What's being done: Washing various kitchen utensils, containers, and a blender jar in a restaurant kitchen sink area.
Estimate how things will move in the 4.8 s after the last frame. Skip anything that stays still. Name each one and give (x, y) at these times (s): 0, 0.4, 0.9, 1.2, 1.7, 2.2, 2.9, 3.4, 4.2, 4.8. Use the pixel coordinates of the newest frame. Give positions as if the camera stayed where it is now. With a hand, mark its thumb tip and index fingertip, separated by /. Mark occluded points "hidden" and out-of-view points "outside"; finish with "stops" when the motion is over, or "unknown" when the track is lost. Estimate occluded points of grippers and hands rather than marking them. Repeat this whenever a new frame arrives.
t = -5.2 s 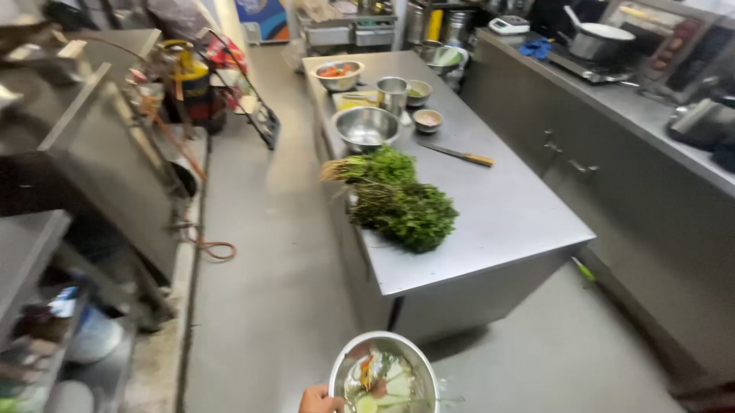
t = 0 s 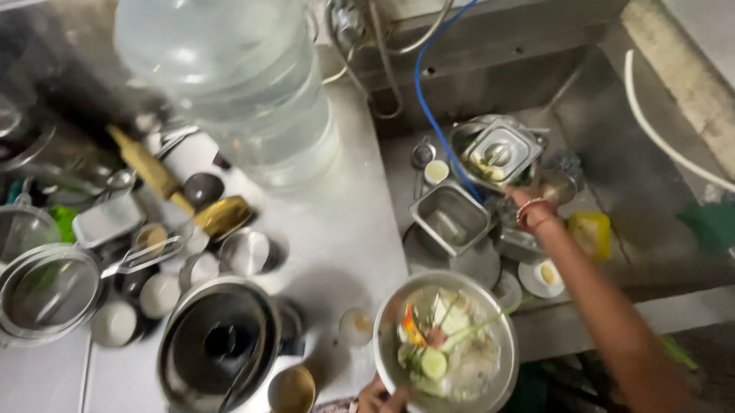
small steel bowl: (446, 344) (432, 345) outside outside outside outside outside outside outside outside
vegetable peels and scraps: (443, 342) (431, 334) outside outside outside outside outside outside stops
checked dish cloth: (523, 179) (343, 183) stops
left hand: (402, 403)/(408, 389) (396, 397)/(400, 381) outside outside outside outside outside outside outside outside
right hand: (503, 176)/(497, 184) (419, 245)/(416, 221) outside outside outside outside outside outside outside outside

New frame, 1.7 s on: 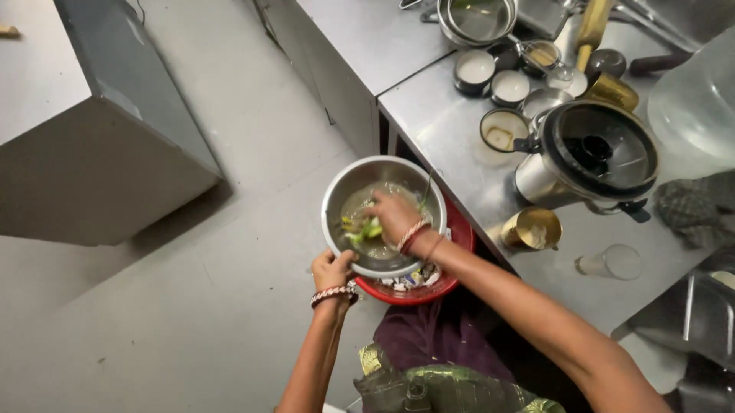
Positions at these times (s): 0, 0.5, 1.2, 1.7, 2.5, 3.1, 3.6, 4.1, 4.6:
small steel bowl: (384, 216) (355, 222) (330, 220) (330, 176) (343, 171) (326, 169) (351, 176) (365, 183) (360, 182)
vegetable peels and scraps: (367, 229) (379, 169) (372, 163) (403, 219) (403, 219) (403, 219) (403, 219) hidden hidden
left hand: (353, 256)/(353, 254) (334, 262)/(333, 262) (318, 257)/(317, 255) (321, 218)/(320, 215) (331, 211)/(329, 209) (320, 208)/(319, 206) (334, 220)/(333, 217) (342, 224)/(342, 219) (341, 219)/(340, 216)
right hand: (382, 235)/(361, 216) (370, 191)/(366, 171) (364, 183)/(360, 163) (352, 179)/(349, 158) (343, 214)/(347, 209) (402, 191)/(403, 184) (408, 194)/(408, 201) (426, 216)/(419, 220) (367, 206)/(366, 191)

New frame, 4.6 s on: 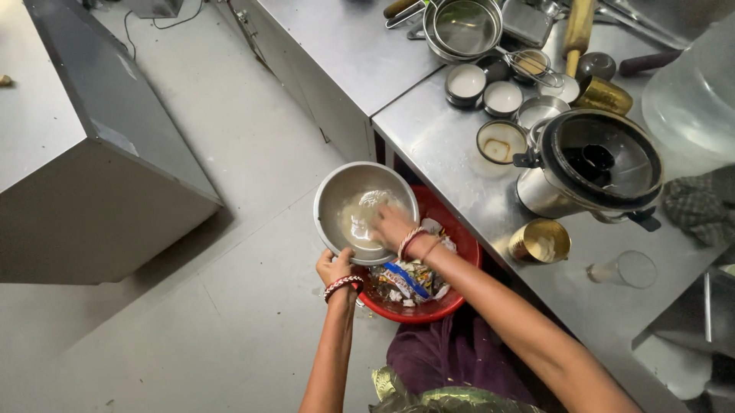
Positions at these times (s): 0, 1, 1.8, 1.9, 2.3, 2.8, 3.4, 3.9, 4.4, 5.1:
small steel bowl: (365, 212) (414, 161) outside outside outside outside stops
left hand: (350, 249)/(348, 246) (364, 229)/(357, 220) outside outside outside (710, 339)/(712, 326) (651, 355)/(646, 343) (669, 357)/(660, 347) (621, 348)/(623, 341) outside
right hand: (374, 232)/(373, 217) (537, 235)/(542, 245) outside outside outside outside outside outside outside outside

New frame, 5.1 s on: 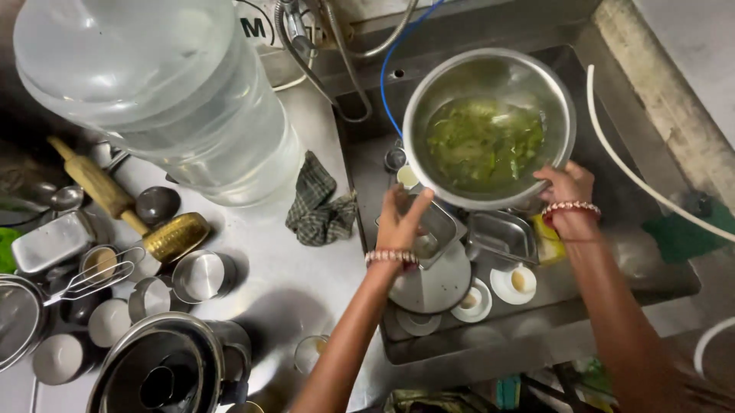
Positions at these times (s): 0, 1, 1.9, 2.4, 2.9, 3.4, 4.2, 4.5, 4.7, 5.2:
large steel mixing bowl: (489, 128) (427, 244) (492, 277) (352, 344) outside outside outside (114, 381) (330, 193) (410, 137)
green leafy scraps: (485, 143) (433, 282) (438, 296) (440, 304) outside hidden hidden hidden hidden hidden
left hand: (424, 198)/(404, 188) (394, 305)/(360, 262) (409, 321)/(385, 261) (338, 358)/(245, 333) outside outside outside (225, 373)/(185, 343) (341, 254)/(283, 235) (404, 164)/(406, 170)
right hand: (537, 173)/(542, 167) (480, 264)/(462, 259) (476, 250)/(455, 245) (444, 249)/(434, 251) outside outside outside (436, 229)/(429, 221) (439, 143)/(440, 129) (298, 52)/(312, 2)

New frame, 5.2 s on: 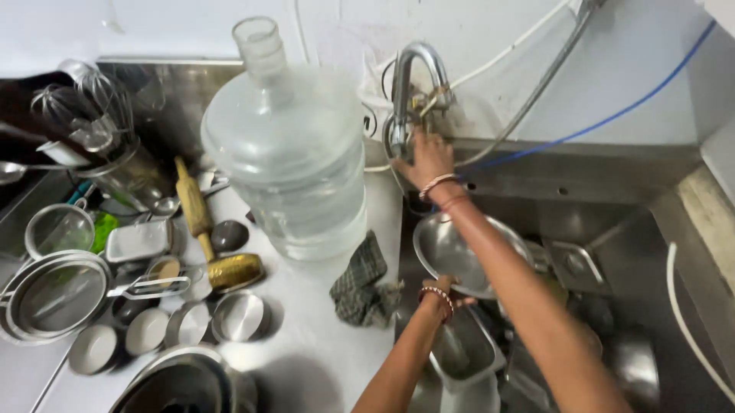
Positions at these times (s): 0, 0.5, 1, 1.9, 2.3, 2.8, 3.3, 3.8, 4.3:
thin blue hose: (540, 147) (540, 147) (540, 147) (540, 147) (540, 147) (483, 144) (469, 84) (482, 56) (502, 47)
left hand: (457, 273)/(456, 279) (457, 276)/(451, 282) (435, 235)/(442, 244) (462, 195)/(453, 186) (447, 223)/(447, 218) (440, 200)/(421, 194) (445, 156)/(445, 158) (469, 176)/(469, 181) (480, 179)/(478, 178)
right hand: (394, 160)/(417, 129) (390, 137)/(389, 129) (432, 213)/(441, 215) (459, 171)/(429, 172) (434, 197)/(430, 196) (420, 251)/(421, 238) (426, 193)/(423, 178) (429, 237)/(436, 223) (422, 256)/(427, 230)

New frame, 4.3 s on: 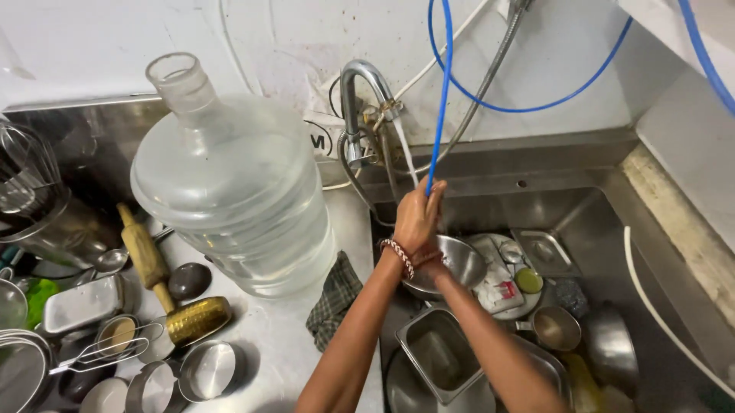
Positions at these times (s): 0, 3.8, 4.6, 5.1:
thin blue hose: (448, 52) (508, 35) outside (535, 6)
left hand: (444, 183)/(442, 182) outside outside (643, 336)/(638, 356)
right hand: (400, 262)/(402, 235) outside outside outside

